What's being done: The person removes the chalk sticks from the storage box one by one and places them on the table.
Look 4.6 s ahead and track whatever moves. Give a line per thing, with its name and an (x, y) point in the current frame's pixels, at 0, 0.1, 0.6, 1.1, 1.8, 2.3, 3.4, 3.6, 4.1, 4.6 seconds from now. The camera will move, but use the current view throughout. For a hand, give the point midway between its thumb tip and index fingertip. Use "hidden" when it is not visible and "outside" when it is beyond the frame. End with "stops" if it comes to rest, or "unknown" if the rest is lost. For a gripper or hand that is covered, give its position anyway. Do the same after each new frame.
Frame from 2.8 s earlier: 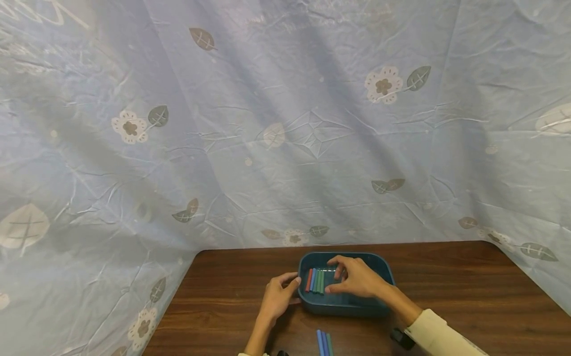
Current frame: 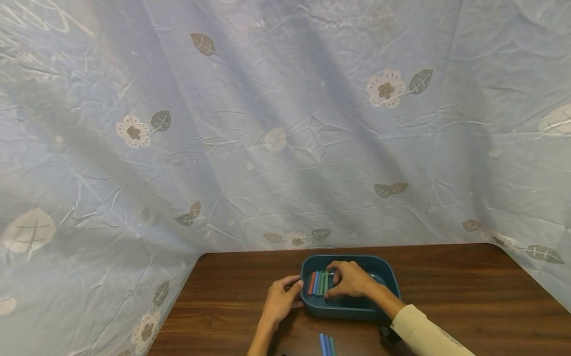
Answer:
green chalk stick: (326, 285) (327, 285) (331, 282) (331, 288) (334, 304) (337, 328) (339, 345) stops
right hand: (324, 281) (325, 280) (329, 279) (329, 284) (332, 300) (334, 321) (341, 348) stops

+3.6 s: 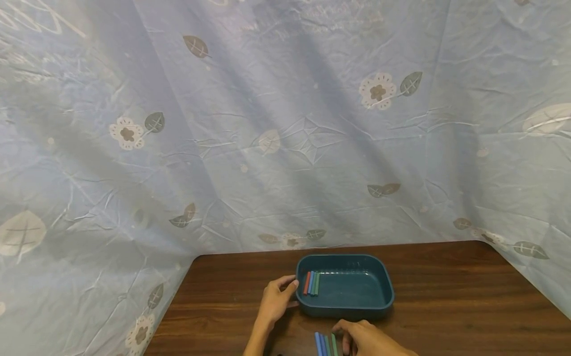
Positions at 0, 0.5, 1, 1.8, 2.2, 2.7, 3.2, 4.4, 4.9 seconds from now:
right hand: (335, 348) (335, 350) (334, 350) (332, 341) (329, 329) (324, 303) (323, 283) (317, 279) (317, 282)

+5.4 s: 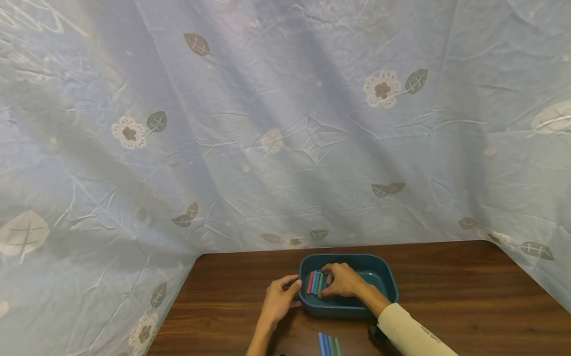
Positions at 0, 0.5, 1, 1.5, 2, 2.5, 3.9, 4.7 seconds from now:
green chalk stick: (320, 284) (321, 283) (324, 280) (331, 282) (332, 293) (338, 314) (342, 345) (343, 347)
right hand: (319, 283) (319, 280) (323, 277) (329, 277) (331, 290) (335, 308) (341, 344) (342, 349)

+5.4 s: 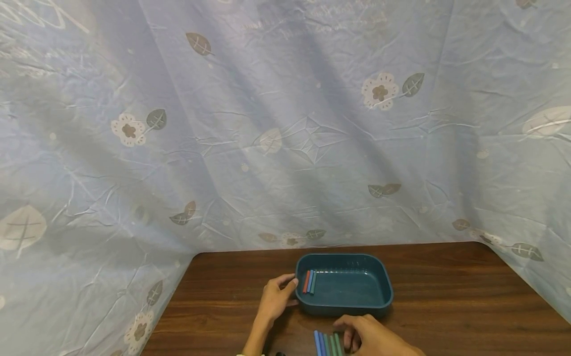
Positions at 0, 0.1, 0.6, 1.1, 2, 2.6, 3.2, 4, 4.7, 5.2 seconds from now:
right hand: (336, 342) (335, 340) (332, 320) (333, 291) (324, 274) (317, 277) stops

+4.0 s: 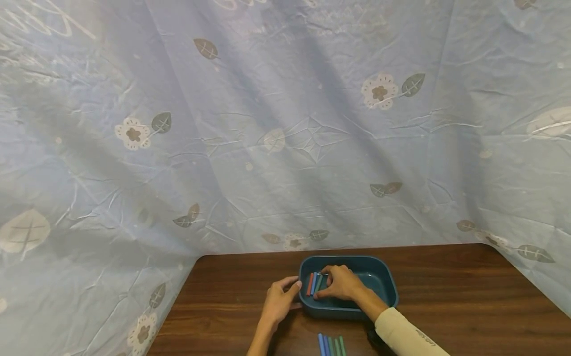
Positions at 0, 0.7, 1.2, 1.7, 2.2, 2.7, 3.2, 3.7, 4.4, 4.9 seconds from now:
teal chalk stick: (318, 286) (318, 283) (318, 282) (321, 287) (324, 296) (334, 309) (340, 327) (346, 343) stops
right hand: (316, 283) (317, 280) (317, 279) (319, 283) (323, 293) (332, 304) (337, 321) (345, 338) (345, 347) (344, 349)

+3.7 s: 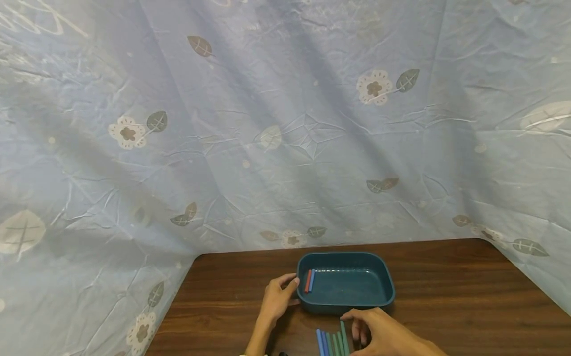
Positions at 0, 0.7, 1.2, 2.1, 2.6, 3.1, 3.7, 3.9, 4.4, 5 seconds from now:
right hand: (343, 333) (343, 342) (343, 344) (336, 329) (332, 307) (326, 287) (320, 273) (319, 270) (316, 270) (313, 274)

